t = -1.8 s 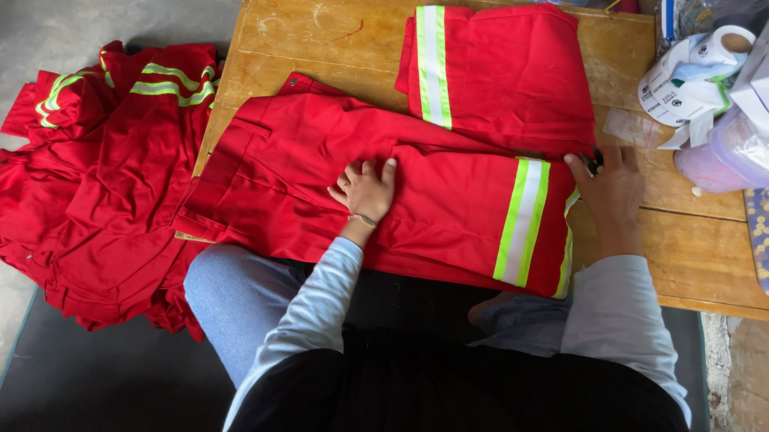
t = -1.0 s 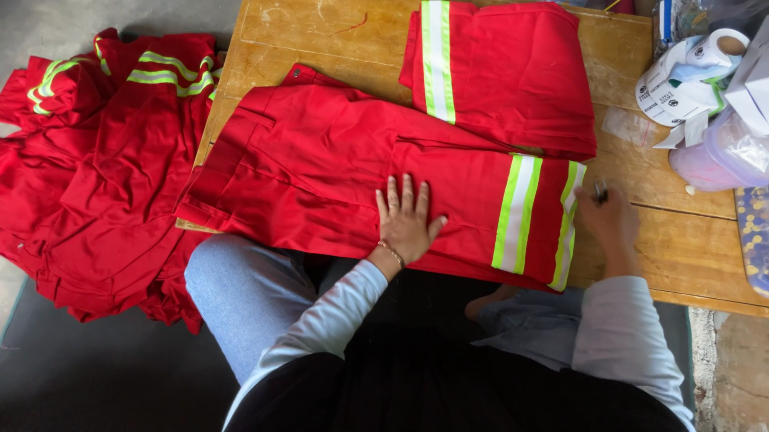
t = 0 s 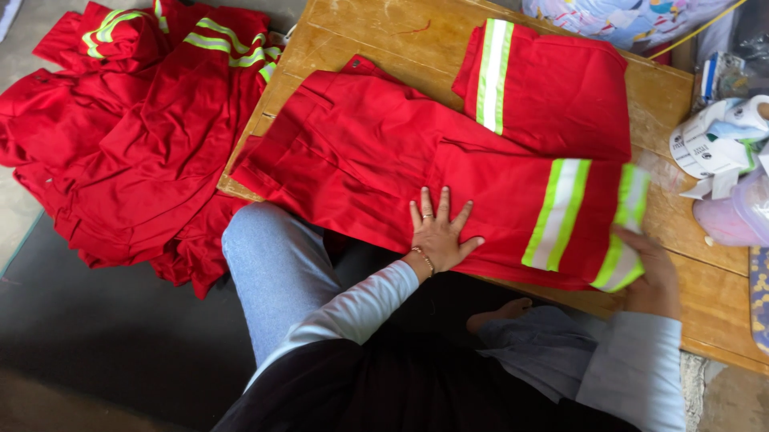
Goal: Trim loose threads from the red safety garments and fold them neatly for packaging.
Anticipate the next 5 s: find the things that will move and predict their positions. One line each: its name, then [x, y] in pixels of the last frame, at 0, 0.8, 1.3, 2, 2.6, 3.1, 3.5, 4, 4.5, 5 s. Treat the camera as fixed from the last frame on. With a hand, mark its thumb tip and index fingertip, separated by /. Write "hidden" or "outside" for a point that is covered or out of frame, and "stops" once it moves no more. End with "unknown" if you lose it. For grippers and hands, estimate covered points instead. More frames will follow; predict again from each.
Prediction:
red safety trousers with reflective stripes: [427, 180] [426, 181] [425, 179] [416, 164] [411, 169] [418, 175] [423, 184] [431, 201] [545, 104] [566, 88]
red and green thread snips: [634, 248] [643, 262] stops
left hand: [484, 239]/[470, 201] [312, 75]/[345, 95] [385, 168]/[357, 161] [359, 128]/[351, 98] [439, 272]/[436, 274] [483, 218]/[478, 182] [386, 158]/[347, 119] [379, 178]/[362, 164] [480, 72]/[478, 59] [483, 166]/[501, 115]
right hand: [612, 229]/[610, 220] [482, 135]/[507, 108] [504, 196]/[517, 196] [478, 215]/[495, 182] [529, 150]/[521, 154] [522, 160]/[545, 130] [489, 193]/[516, 162] [477, 227]/[504, 204] [619, 139]/[671, 106] [550, 179]/[571, 144]

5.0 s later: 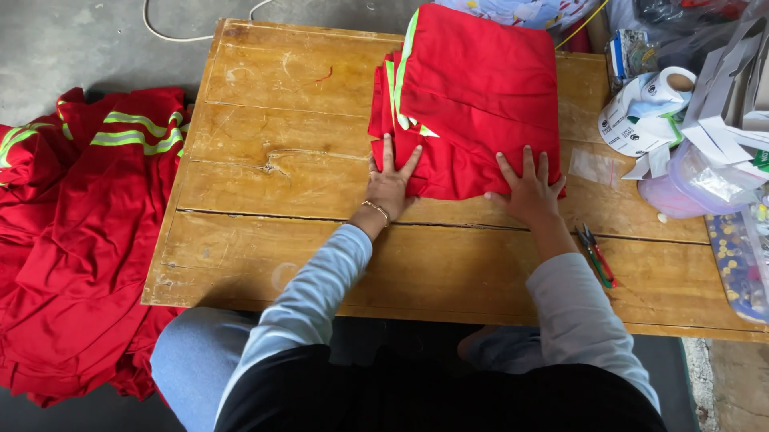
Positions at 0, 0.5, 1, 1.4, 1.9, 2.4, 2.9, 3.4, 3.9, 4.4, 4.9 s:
red safety trousers with reflective stripes: [478, 102] [484, 80] [459, 85] [504, 103] stops
red safety trousers with reflective stripes: [84, 234] [84, 234] [84, 234] [108, 236] [115, 245] [110, 246] outside [149, 208] [351, 232] [386, 248] [400, 253]
left hand: [418, 199]/[420, 146] [407, 181]/[413, 143] [276, 194]/[267, 170] [131, 257]/[112, 255] [118, 268]/[106, 296] [114, 286]/[114, 283] [168, 258]/[172, 257] [177, 274]/[78, 237] [373, 264]/[371, 215] [443, 321]/[456, 270] [293, 212]/[313, 176]
right hand: [489, 193]/[499, 154] [495, 171]/[502, 145] [417, 175]/[431, 138] [293, 203]/[284, 172] [207, 257]/[194, 246] [193, 243]/[178, 234] [142, 228]/[123, 211] [280, 136]/[283, 125] [496, 174]/[525, 136] [497, 268]/[466, 243] [578, 224]/[576, 197]

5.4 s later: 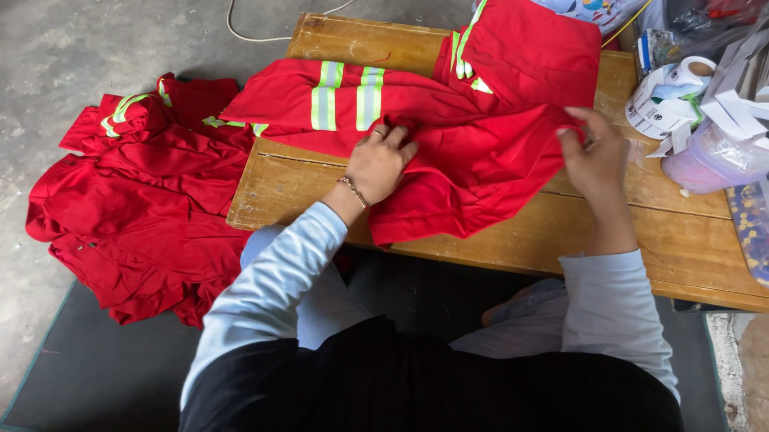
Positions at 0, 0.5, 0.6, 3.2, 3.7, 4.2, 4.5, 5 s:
red safety trousers with reflective stripes: [451, 156] [460, 153] [438, 143] [471, 139] [420, 211] stops
red and green thread snips: [622, 223] [622, 223] [622, 223] [622, 223] [622, 223] [617, 211] [614, 207] [526, 165]
left hand: [405, 158]/[417, 145] [365, 88]/[343, 106] [340, 96]/[316, 113] [328, 19]/[307, 25] [421, 207]/[414, 183] [475, 213]/[471, 178] [468, 174]/[466, 173] [480, 171]/[475, 164]
right hand: [564, 129]/[566, 108] [584, 101]/[600, 89] [539, 154]/[561, 123] outside [480, 217]/[494, 182] [624, 226]/[629, 220] [617, 224]/[621, 220] [522, 180]/[527, 164]

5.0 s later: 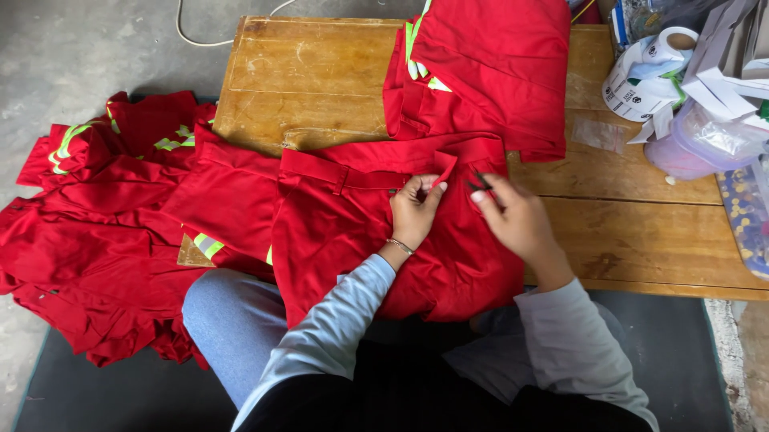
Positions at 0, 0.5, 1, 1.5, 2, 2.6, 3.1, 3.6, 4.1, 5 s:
red and green thread snips: [481, 185] [453, 180] [440, 178] [426, 180] [434, 176] [442, 182] [447, 182] [452, 193] [455, 193] [450, 183]
left hand: [442, 183]/[437, 176] [423, 175]/[423, 170] [409, 175]/[410, 173] [408, 176]/[409, 175] [412, 177]/[408, 176] [437, 184]/[432, 174] [443, 187]/[439, 180] [433, 191]/[435, 196] [436, 194]/[437, 202] [448, 190]/[448, 185]
right hand: [483, 195]/[487, 176] [452, 194]/[459, 178] [440, 191]/[446, 174] [430, 191]/[435, 176] [437, 189]/[442, 175] [440, 197]/[451, 183] [448, 195]/[455, 186] [453, 205]/[463, 201] [456, 204]/[467, 205] [454, 198]/[463, 192]

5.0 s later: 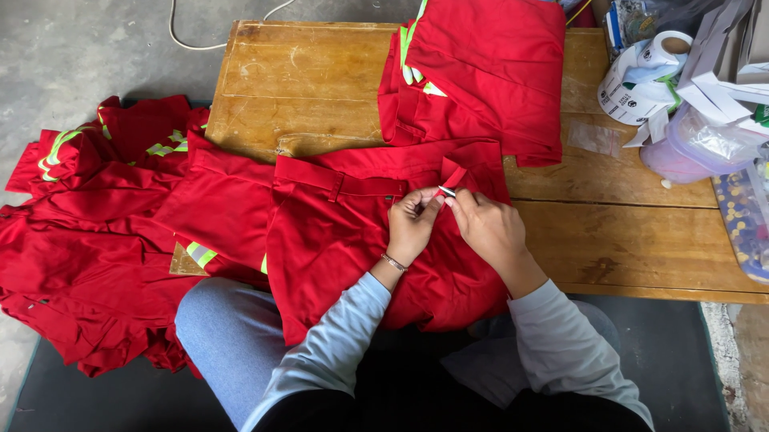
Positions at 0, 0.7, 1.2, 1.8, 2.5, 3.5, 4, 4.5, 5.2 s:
red safety trousers with reflective stripes: [364, 235] [371, 235] [368, 234] [366, 235] [372, 235] [380, 236] stops
red and green thread snips: [447, 192] [496, 194] [477, 204] [456, 237] [526, 194] [514, 202] [482, 177] [473, 166] [423, 166]
left hand: [445, 197]/[445, 191] [461, 216]/[461, 218] [432, 223]/[432, 227] [437, 227]/[436, 230] [482, 256]/[486, 254] [451, 144]/[443, 147] [455, 149]/[454, 155] [449, 159]/[451, 162] [409, 143]/[413, 145]
right hand: [450, 205]/[460, 199] [470, 199]/[474, 180] [455, 218]/[467, 218] [464, 246]/[454, 228] [500, 209]/[516, 181] [509, 217]/[503, 188] [479, 187]/[492, 162] [469, 177]/[478, 168] [427, 181]/[436, 168]

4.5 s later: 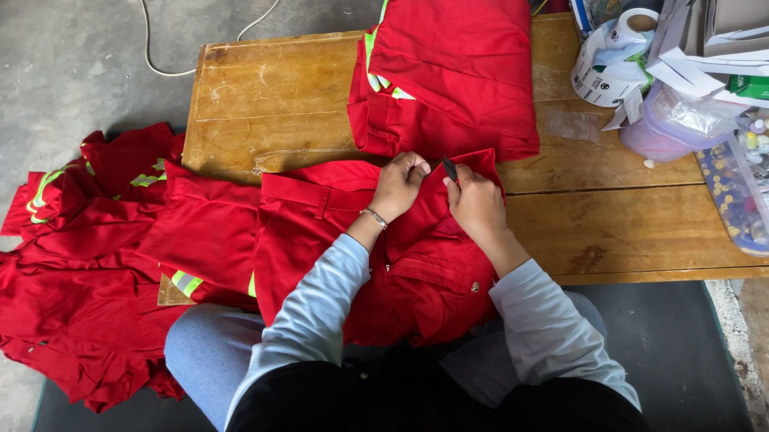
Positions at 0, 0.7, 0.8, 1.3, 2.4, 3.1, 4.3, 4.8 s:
red and green thread snips: [451, 170] [400, 176] [400, 177] [409, 168] [396, 179] [396, 179] [391, 183] [491, 142]
left hand: [425, 166]/[427, 170] [382, 155]/[387, 156] [379, 154]/[384, 155] [381, 165]/[381, 162] [374, 176]/[371, 178] [371, 178]/[368, 180] [347, 164]/[343, 170] [252, 145]/[244, 159]
right hand: [448, 182]/[457, 172] [405, 191]/[414, 177] [406, 190]/[414, 178] [410, 182]/[420, 170] [397, 194]/[411, 190] [396, 190]/[409, 192] [392, 195]/[403, 192] [481, 145]/[487, 149]

